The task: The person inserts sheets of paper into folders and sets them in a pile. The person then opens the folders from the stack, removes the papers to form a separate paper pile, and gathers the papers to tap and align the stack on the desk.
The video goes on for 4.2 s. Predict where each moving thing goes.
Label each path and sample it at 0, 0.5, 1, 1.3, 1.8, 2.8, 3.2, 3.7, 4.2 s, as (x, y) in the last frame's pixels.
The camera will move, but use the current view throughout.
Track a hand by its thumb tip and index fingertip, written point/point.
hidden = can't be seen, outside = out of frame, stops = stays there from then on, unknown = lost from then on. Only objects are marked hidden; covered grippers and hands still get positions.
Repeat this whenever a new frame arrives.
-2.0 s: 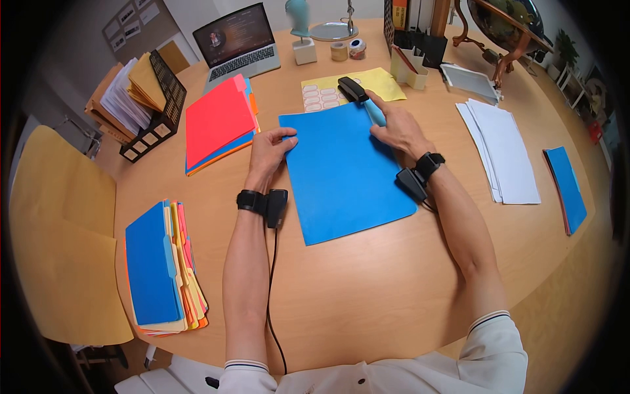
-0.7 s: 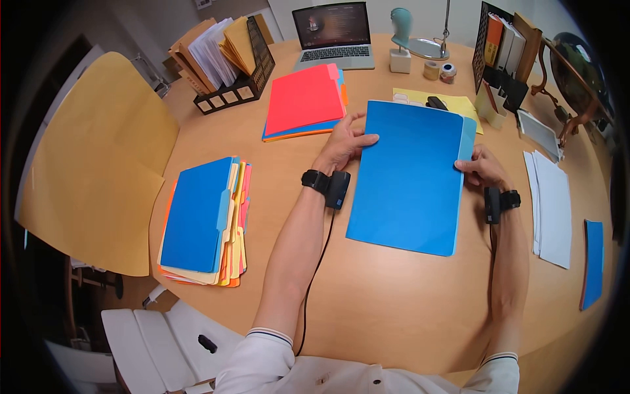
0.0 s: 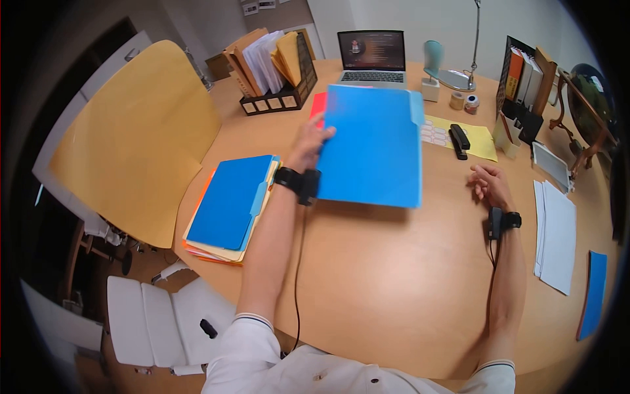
blue file folder: (370, 146) (242, 200) (225, 204) stops
red file folder: (319, 104) (319, 104) (319, 104) (319, 104) (357, 104) (375, 99) (460, 138) (444, 181) (453, 175)
left hand: (337, 130)/(335, 113) (212, 183)/(215, 175) (257, 138)/(254, 130) (339, 132)/(330, 119) (362, 134)/(348, 127) (355, 129)/(352, 130) (418, 183)/(417, 182) (453, 190)/(448, 189) (392, 138)/(387, 143)
right hand: (477, 167)/(472, 171) (469, 170)/(466, 172) (468, 171)/(466, 171) (468, 171)/(466, 172) (469, 171)/(466, 173) (470, 171)/(467, 173) (469, 158)/(456, 173) (460, 177)/(452, 172) (462, 181)/(453, 171)

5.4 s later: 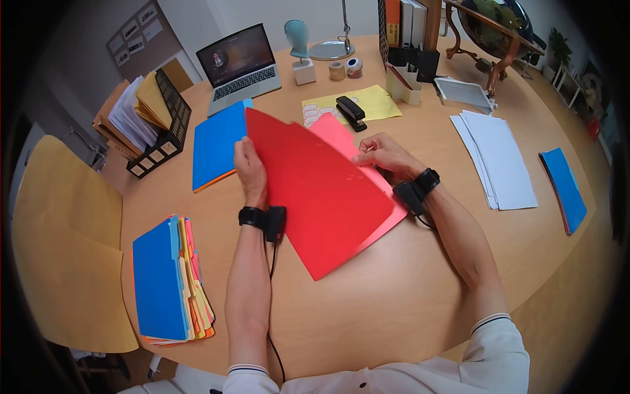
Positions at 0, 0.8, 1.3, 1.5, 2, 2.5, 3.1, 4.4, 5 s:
red file folder: (325, 192) (301, 214) (301, 218) (301, 218) (300, 217) (280, 222) (277, 226) (274, 228) (299, 206)
white paper sheets: (499, 159) (508, 164) (508, 162) (508, 161) (470, 98) (356, 149) (342, 199) (332, 210) (343, 207)
left hand: (245, 137)/(254, 148) (218, 155)/(244, 161) (223, 151)/(246, 163) (223, 151)/(245, 165) (223, 153)/(245, 164) (222, 154)/(246, 162) (224, 151)/(248, 159) (241, 145)/(262, 157) (251, 140)/(271, 153)
right hand: (355, 161)/(365, 161) (466, 128)/(476, 124) (479, 134)/(485, 135) (486, 135)/(487, 136) (481, 84)/(481, 89) (403, 82)/(394, 95) (360, 150)/(362, 153) (352, 162)/(359, 170) (350, 164)/(357, 172)

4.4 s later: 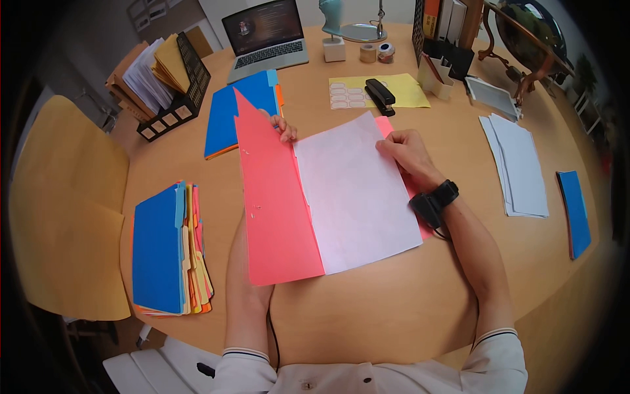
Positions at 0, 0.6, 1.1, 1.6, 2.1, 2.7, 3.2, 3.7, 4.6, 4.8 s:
red file folder: (287, 205) (317, 184) (365, 188) (367, 196) (369, 200) (378, 203) (379, 196) (377, 184) (373, 176) (371, 176)
white paper sheets: (354, 193) (366, 191) (378, 226) (388, 258) (393, 262) (406, 269) (405, 267) (388, 248) (382, 238) (379, 240)
left hand: (263, 115)/(284, 129) (274, 109)/(294, 126) (327, 133)/(318, 131) (332, 151)/(316, 136) (333, 149)/(315, 140) (338, 163)/(326, 145) (341, 150)/(339, 136) (327, 140)/(320, 127) (322, 139)/(321, 128) (320, 136)/(320, 127)
right hand: (379, 146)/(385, 156) (377, 147)/(382, 157) (382, 143)/(392, 158) (410, 122)/(405, 134) (425, 130)/(422, 137) (417, 131)/(416, 136) (401, 141)/(403, 143) (408, 139)/(413, 136) (406, 134)/(405, 102) (405, 132)/(406, 109)

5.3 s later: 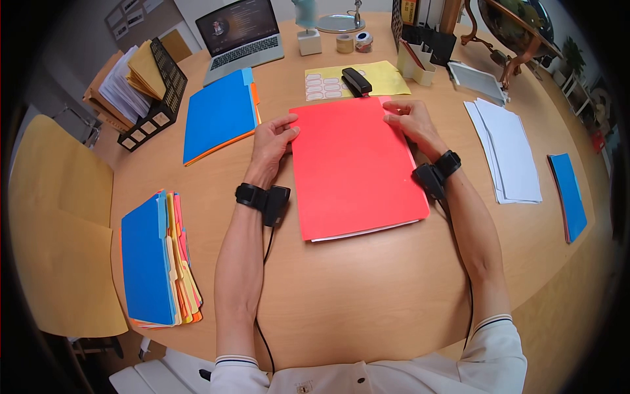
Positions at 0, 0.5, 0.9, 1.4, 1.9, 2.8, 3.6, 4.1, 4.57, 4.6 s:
red file folder: (356, 169) (351, 167) (345, 179) (350, 170) (351, 161) (348, 162) (346, 161) (344, 161) (341, 166) (341, 166)
white paper sheets: (366, 232) (358, 232) (340, 253) (350, 238) (356, 224) (355, 223) (355, 223) (353, 225) (351, 229) (350, 230)
black stapler: (356, 82) (356, 82) (356, 82) (356, 82) (356, 82) (353, 81) (351, 81) (341, 81) (333, 85) (341, 87)
right hand: (386, 119)/(385, 107) (380, 116)/(383, 98) (382, 108)/(379, 102) (384, 105)/(381, 101) (376, 96)/(374, 89) (377, 103)/(365, 82) (365, 106)/(359, 80) (353, 89)/(355, 77) (346, 89)/(354, 78) (351, 86)/(360, 77)

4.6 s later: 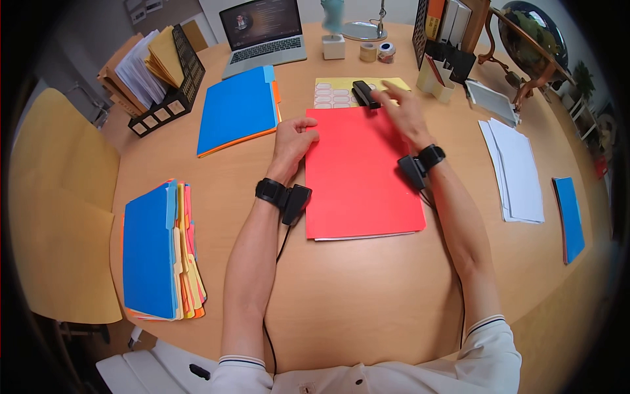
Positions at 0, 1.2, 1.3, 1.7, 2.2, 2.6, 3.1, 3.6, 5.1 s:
red file folder: (361, 173) (371, 171) (360, 165) (191, 176) (144, 248) stops
blue file folder: (238, 109) (238, 109) (238, 109) (238, 109) (238, 109) (238, 109) (240, 101) (237, 103) (339, 196)
left hand: (317, 136)/(316, 125) (332, 146)/(332, 130) (318, 134)/(318, 118) (147, 147)/(152, 128) (113, 242)/(112, 232) (127, 189)/(117, 178) (259, 141)/(249, 119) (259, 125)/(252, 125) (376, 164)/(363, 160)
right hand: (376, 95)/(384, 87) (424, 110)/(408, 111) (431, 102)/(411, 111) (422, 106)/(409, 116) (413, 111)/(404, 114) (409, 113)/(402, 117) (409, 114)/(402, 117) (408, 114)/(401, 117) (375, 152)/(362, 145)

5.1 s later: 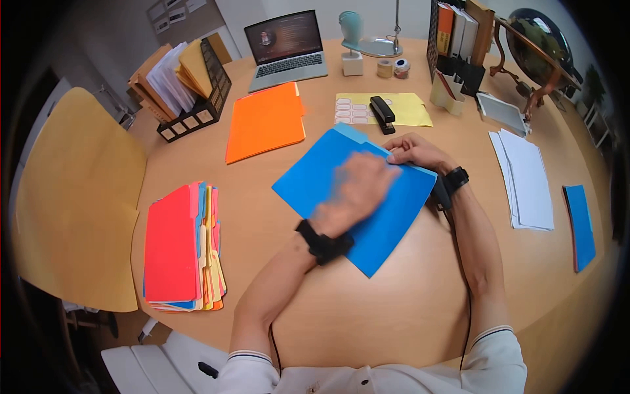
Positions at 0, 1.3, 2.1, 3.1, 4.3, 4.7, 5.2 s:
blue file folder: (354, 197) (364, 199) (349, 199) (328, 202) (362, 201) (295, 210) (276, 211)
white paper sheets: (526, 178) (526, 178) (526, 178) (532, 182) (482, 126) (371, 166) (371, 211)
left hand: (389, 172)/(378, 168) (314, 139)/(320, 141) (262, 140)/(282, 157) (255, 140)/(275, 156) (260, 134)/(280, 155) stops
right hand: (389, 162)/(378, 156) (378, 160)/(391, 166) (375, 167)/(388, 164) (503, 153)/(509, 152) (492, 92)/(492, 103) (402, 108)/(401, 119) (385, 154)/(393, 161)

